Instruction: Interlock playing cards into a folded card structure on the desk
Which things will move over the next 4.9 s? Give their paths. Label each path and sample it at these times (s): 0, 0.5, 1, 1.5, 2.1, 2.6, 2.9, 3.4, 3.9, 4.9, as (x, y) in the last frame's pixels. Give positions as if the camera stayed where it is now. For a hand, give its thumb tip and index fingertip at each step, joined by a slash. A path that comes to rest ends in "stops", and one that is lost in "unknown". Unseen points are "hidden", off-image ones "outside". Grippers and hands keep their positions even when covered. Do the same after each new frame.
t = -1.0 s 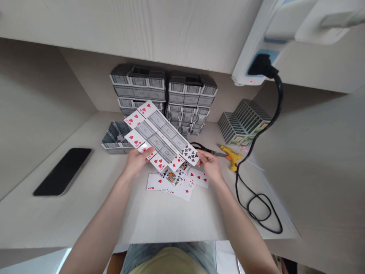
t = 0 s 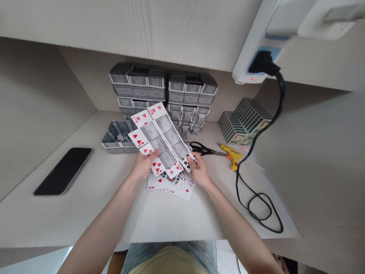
interlocked playing card panel: (159, 142) (162, 142) (157, 138) (160, 141) (161, 142) (156, 166) (143, 174) (134, 177) stops
ten of clubs card: (188, 161) (190, 162) (190, 156) (190, 159) (190, 158) (194, 158) (181, 163) (176, 168) stops
left hand: (162, 150)/(159, 144) (165, 152)/(161, 145) (161, 150)/(157, 143) (163, 153)/(160, 147) (163, 152)/(160, 146) (127, 141)/(150, 133) (135, 144)/(143, 160) (132, 145)/(136, 161) (134, 147)/(141, 160) (136, 146)/(141, 159)

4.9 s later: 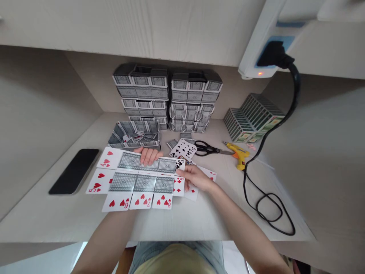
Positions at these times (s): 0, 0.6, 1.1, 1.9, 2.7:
interlocked playing card panel: (141, 176) (140, 173) (141, 173) (149, 173) (149, 176)
ten of clubs card: (180, 166) (178, 168) (177, 167) (181, 170) (184, 176)
clubs number card: hidden hidden (186, 167) (186, 163) (183, 158)
left hand: (141, 146)/(147, 158) (136, 143)/(144, 154) (141, 142)/(145, 153) (148, 143)/(152, 154) (154, 145)/(154, 157)
right hand: (178, 172)/(179, 179) (195, 155)/(195, 155) (188, 159)/(192, 157) (188, 155)/(191, 159) (193, 153)/(195, 151)

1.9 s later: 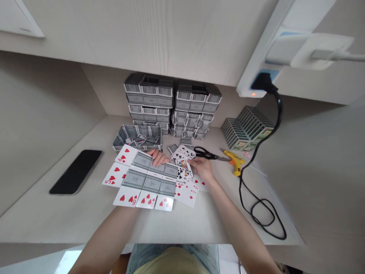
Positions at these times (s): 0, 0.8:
right hand: (188, 159)/(190, 164) (193, 158)/(195, 156)

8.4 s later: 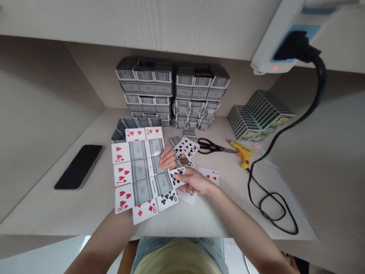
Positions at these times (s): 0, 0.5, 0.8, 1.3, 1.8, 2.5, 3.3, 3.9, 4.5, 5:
interlocked playing card panel: hidden hidden (180, 135) (181, 139) (183, 139) (161, 118) (158, 120) (158, 121) (174, 136) (178, 138)
ten of clubs card: hidden hidden (186, 166) (187, 167) (189, 169) (182, 147) (179, 146) (179, 147) (180, 166) (181, 169)
clubs number card: (179, 177) (200, 156) (203, 156) (203, 156) (202, 158) (190, 132) (186, 132) (186, 131) (193, 154) (195, 159)
face card: (184, 160) (184, 160) (184, 160) (184, 160) (184, 160) (184, 160) (184, 160) (189, 158) (194, 172) (194, 172)
right hand: (174, 176)/(177, 182) (196, 155)/(198, 164) (201, 153)/(203, 163) (199, 153)/(201, 161) (198, 154)/(201, 163) (199, 152)/(200, 152) (186, 158)/(192, 158) (190, 156)/(197, 154) (217, 143)/(216, 147) (205, 146)/(209, 149)

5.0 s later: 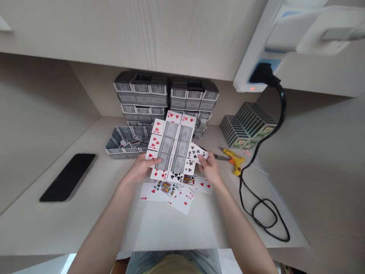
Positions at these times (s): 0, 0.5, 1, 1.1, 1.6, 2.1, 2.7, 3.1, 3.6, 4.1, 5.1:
interlocked playing card panel: (172, 147) (175, 151) (168, 159) (166, 161) (168, 162) (169, 161) (170, 163) (170, 164) (159, 155) (157, 155) (159, 158)
ten of clubs card: (176, 177) (176, 182) (171, 192) (172, 194) (173, 194) (174, 192) (173, 195) (172, 196) (167, 185) (165, 182) (165, 187)
clubs number card: (189, 167) (191, 172) (186, 179) (187, 180) (188, 181) (188, 180) (187, 182) (187, 184) (180, 169) (177, 168) (177, 173)
clubs number card: (198, 154) (198, 157) (194, 162) (193, 162) (193, 163) (192, 162) (191, 165) (190, 167) (180, 154) (176, 153) (178, 158)
black-suit number card: hidden hidden hidden hidden hidden hidden hidden hidden (188, 155) (187, 155) (195, 149)
left hand: (162, 160)/(163, 157) (163, 164)/(165, 158) (155, 160)/(159, 157) (157, 161)/(160, 157) (161, 162)/(163, 157) (162, 162)/(163, 157) (164, 163)/(164, 157) (164, 164)/(164, 159) (154, 157)/(153, 151) (151, 156)/(150, 151) (153, 158)/(153, 153)
right hand: (199, 154)/(203, 157) (199, 158)/(203, 159) (197, 161)/(201, 163) (196, 162)/(200, 164) (194, 162)/(198, 164) (193, 162)/(194, 164) (190, 165)/(190, 166) (188, 168)/(188, 169) (190, 160)/(192, 159) (184, 164)/(190, 154) (196, 159)/(205, 152)

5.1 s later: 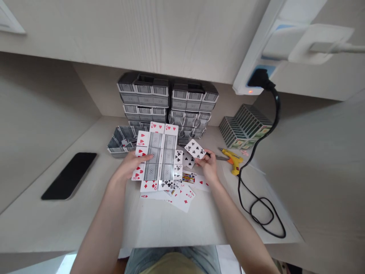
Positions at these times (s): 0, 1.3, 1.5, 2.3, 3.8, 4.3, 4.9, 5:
interlocked playing card panel: (160, 157) (139, 139) (141, 140) (147, 142) (168, 168) (169, 168) (165, 172) (163, 172)
ten of clubs card: (166, 185) (161, 154) (162, 156) (166, 163) (172, 197) (170, 198) (165, 201) (162, 201)
clubs number card: (178, 172) (164, 135) (166, 137) (172, 146) (186, 184) (185, 186) (181, 190) (179, 190)
clubs number card: (179, 157) (156, 124) (158, 126) (165, 132) (187, 168) (188, 170) (184, 173) (183, 173)
black-suit number card: (195, 149) (191, 156) (186, 167) (185, 175) hidden hidden hidden hidden
left hand: (154, 157)/(154, 152) (133, 144)/(133, 138) (134, 145)/(134, 139) (139, 148)/(139, 141) (161, 163)/(163, 159) (162, 164)/(164, 160) (159, 166)/(161, 160) (158, 168)/(161, 160)
right hand: (196, 158)/(204, 151) (200, 156)/(201, 156) (192, 162)/(191, 163) (171, 172)/(163, 157) (202, 156)/(202, 156) (201, 157)/(199, 162) stops

